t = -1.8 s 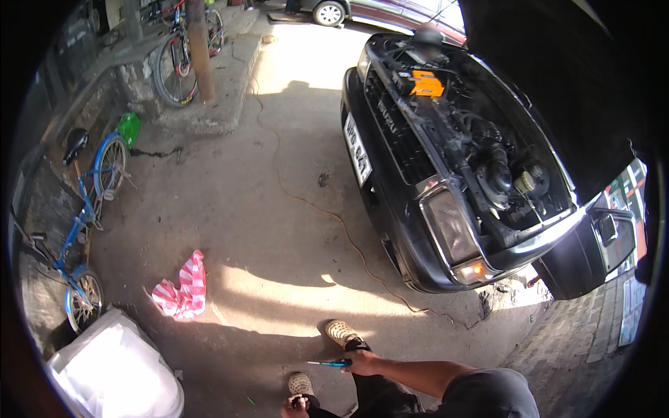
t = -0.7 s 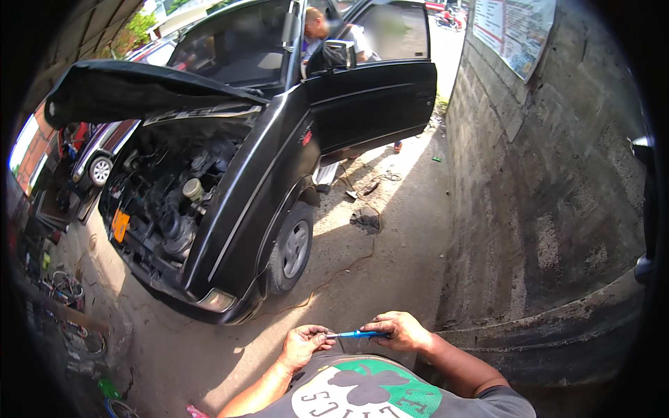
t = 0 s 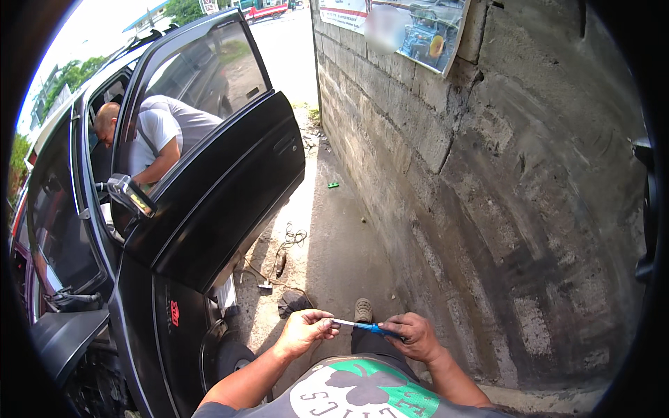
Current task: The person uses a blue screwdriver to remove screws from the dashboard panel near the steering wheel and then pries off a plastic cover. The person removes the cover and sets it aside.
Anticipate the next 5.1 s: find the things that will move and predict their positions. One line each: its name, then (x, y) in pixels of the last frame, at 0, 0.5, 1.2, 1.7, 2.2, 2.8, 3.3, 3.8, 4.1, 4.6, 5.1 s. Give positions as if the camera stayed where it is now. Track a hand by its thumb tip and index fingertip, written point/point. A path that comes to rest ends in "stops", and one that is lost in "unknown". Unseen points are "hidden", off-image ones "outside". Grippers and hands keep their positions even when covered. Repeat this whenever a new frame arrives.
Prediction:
blue screwdriver: (366, 327) (345, 204) (306, 98) (272, 112) (262, 126) (228, 143) (189, 176) (157, 207) (159, 210) (144, 197) (124, 202)
black car door with gray interior trim: (214, 172) (214, 172) (227, 172) (234, 163) (226, 146) (233, 144) (156, 181) stops
left hand: (328, 319)/(332, 317) (319, 196)/(320, 197) (277, 108)/(270, 110) (292, 122)/(273, 114) (296, 128)/(287, 126) (344, 145)/(364, 150) (260, 188)/(263, 198) (266, 187)/(269, 193) (168, 200)/(166, 210) (129, 198)/(129, 203) (107, 196)/(103, 204)
right hand: (388, 337)/(379, 325) (359, 213)/(351, 206) (307, 102)/(304, 102) (276, 111)/(270, 113) (267, 123)/(260, 129) (235, 136)/(228, 147) (198, 171)/(192, 175) (164, 201)/(159, 205) (164, 200)/(160, 208) (156, 195)/(152, 201) (136, 202)/(132, 212)

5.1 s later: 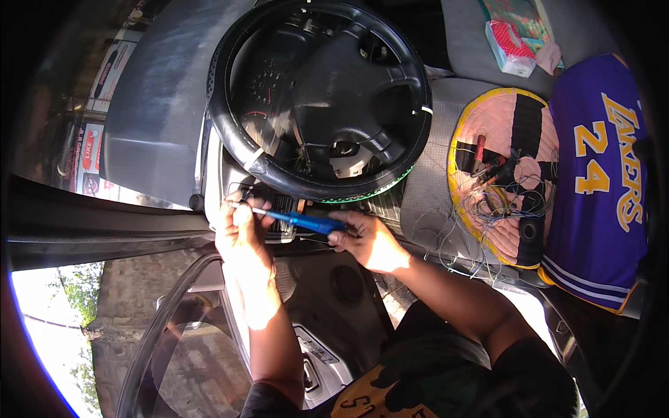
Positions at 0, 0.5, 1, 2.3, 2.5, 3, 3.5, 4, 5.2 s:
blue screwdriver: (296, 219) (280, 182) (266, 147) (265, 146) (265, 148) (266, 148) (268, 143) (267, 144) (277, 144)
left hand: (242, 202)/(239, 189) (255, 178)/(253, 168) (231, 133)/(233, 126) (239, 130)/(253, 124) (231, 130)/(242, 123) (236, 129)/(247, 122) (238, 132)/(246, 125) (235, 132)/(241, 123) (245, 135)/(250, 130)
right hand: (330, 235)/(327, 216) (329, 222)/(328, 212) (316, 170)/(312, 163) (317, 178)/(311, 175) (315, 178)/(311, 180) (316, 172)/(314, 177) (320, 161)/(313, 176) (316, 168)/(313, 173) (331, 153)/(325, 156)

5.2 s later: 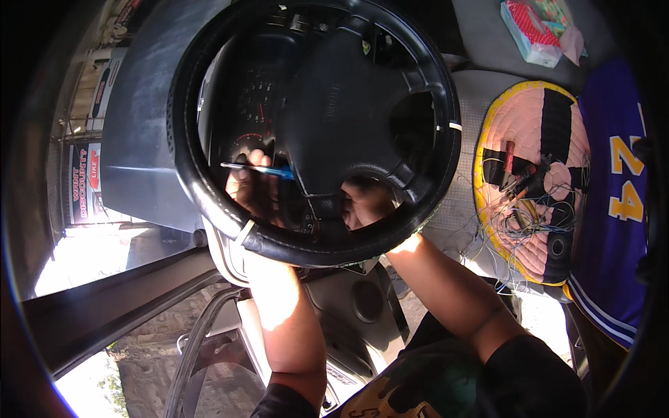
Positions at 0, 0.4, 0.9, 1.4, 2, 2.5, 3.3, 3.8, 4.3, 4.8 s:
blue screwdriver: (278, 172) (442, 235) (549, 180) stops
gray plastic dashboard cover panel: hidden (353, 255) (353, 255) (353, 255) (344, 251) (309, 239) (325, 228) (343, 227) (342, 227) (330, 234)
left hand: (239, 171)/(244, 160) (295, 294)/(295, 284) (372, 274)/(366, 265) (427, 331)/(415, 322) (392, 244)/(340, 258) (347, 244)/(312, 251) (359, 232)/(333, 234) (342, 226)/(323, 222) (329, 230)/(328, 221) (318, 239)/(317, 227)
right hand: (342, 177)/(336, 180) (483, 221)/(473, 219) (549, 192)/(563, 162) (411, 202)/(411, 196) (378, 157)/(364, 171) (373, 158)/(362, 162) (356, 169)/(359, 159) (340, 157)/(354, 115) (350, 159)/(339, 119) (328, 169)/(332, 147)

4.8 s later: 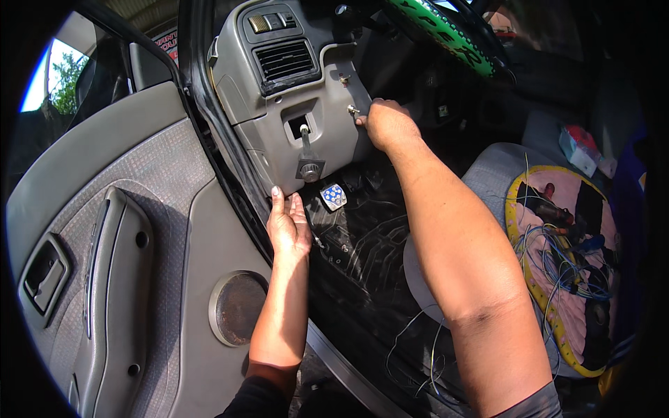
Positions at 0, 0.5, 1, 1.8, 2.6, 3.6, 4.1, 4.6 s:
gray plastic dashboard cover panel: (319, 125) (324, 121) (324, 120) (321, 128) (343, 121) (317, 129) (314, 128) (338, 135)
left hand: (273, 187)/(282, 184) (290, 128)/(232, 113) (287, 116)/(239, 100) (274, 118)/(227, 105) (297, 128)/(243, 110) (328, 225)/(317, 208) (337, 339)/(329, 322) (357, 218)/(355, 221)
right hand: (359, 120)/(377, 115) (362, 117)/(381, 114) (360, 83)/(366, 83) (387, 134)/(402, 126) (431, 141)/(435, 134) (380, 147)/(391, 134) (413, 136)/(417, 137) (453, 79)/(447, 77)

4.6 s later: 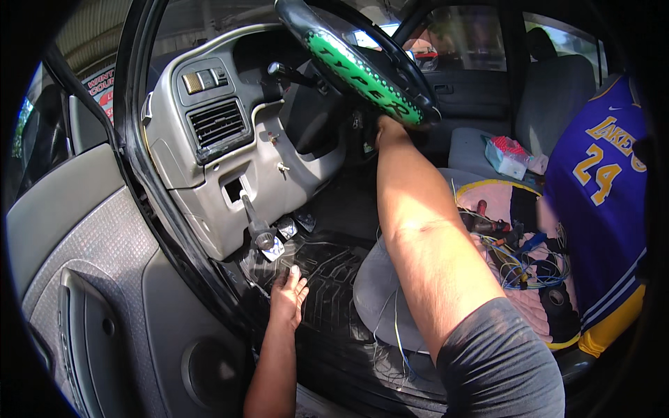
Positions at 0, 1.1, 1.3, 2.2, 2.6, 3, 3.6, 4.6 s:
blue screwdriver: (530, 245) (530, 245) (530, 245) (530, 245) (530, 245) (530, 245) (573, 152) (330, 315)
gray plastic dashboard cover panel: (267, 186) (245, 191) (247, 188) (269, 170) (260, 185) stops
left hand: (297, 269)/(295, 270) (263, 214)/(276, 222) (253, 222)/(279, 231) (286, 254)/(278, 243) (319, 377)/(312, 366) (330, 390)/(325, 378) (339, 391)/(335, 378) (283, 338)/(275, 337)
right hand: (376, 116)/(370, 114) (333, 132)/(330, 133) (331, 131)/(330, 133) (361, 163)/(371, 159) (358, 301)/(342, 277) (518, 194)/(517, 191) (572, 172)/(571, 147) (321, 318)/(320, 314)

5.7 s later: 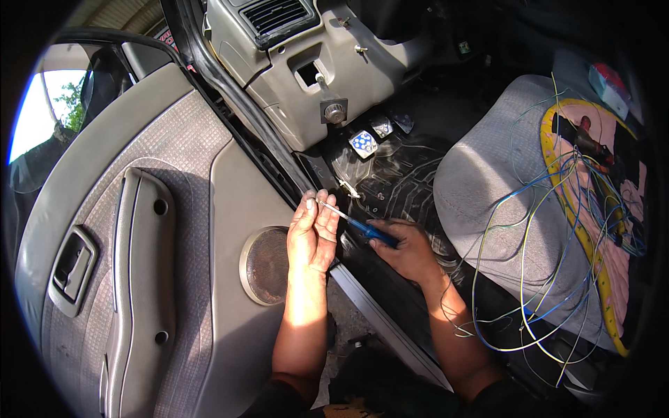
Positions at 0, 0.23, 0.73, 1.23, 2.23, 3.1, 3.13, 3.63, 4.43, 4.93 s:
blue screwdriver: (363, 228) (362, 230) (348, 220) (333, 95) (318, 93) (326, 95) (326, 94) (321, 95) (321, 92) (326, 96)
small metal screw: (318, 201) (315, 204) (301, 170) (287, 42) (280, 50) (280, 51) (280, 50) (277, 52) (278, 49) (282, 47)
left hand: (308, 203)/(311, 195) (308, 206)/(311, 197) (292, 174)/(299, 164) (297, 71)/(220, 48) (293, 70)/(229, 46) stops
right hand: (371, 243)/(370, 222) (374, 243)/(371, 223) (356, 247)/(359, 219) (353, 123)/(358, 95) (322, 115)/(332, 96) (338, 104)/(352, 100) (340, 103)/(354, 98) (345, 110)/(353, 110) (343, 109)/(351, 109) (348, 114)/(356, 114)

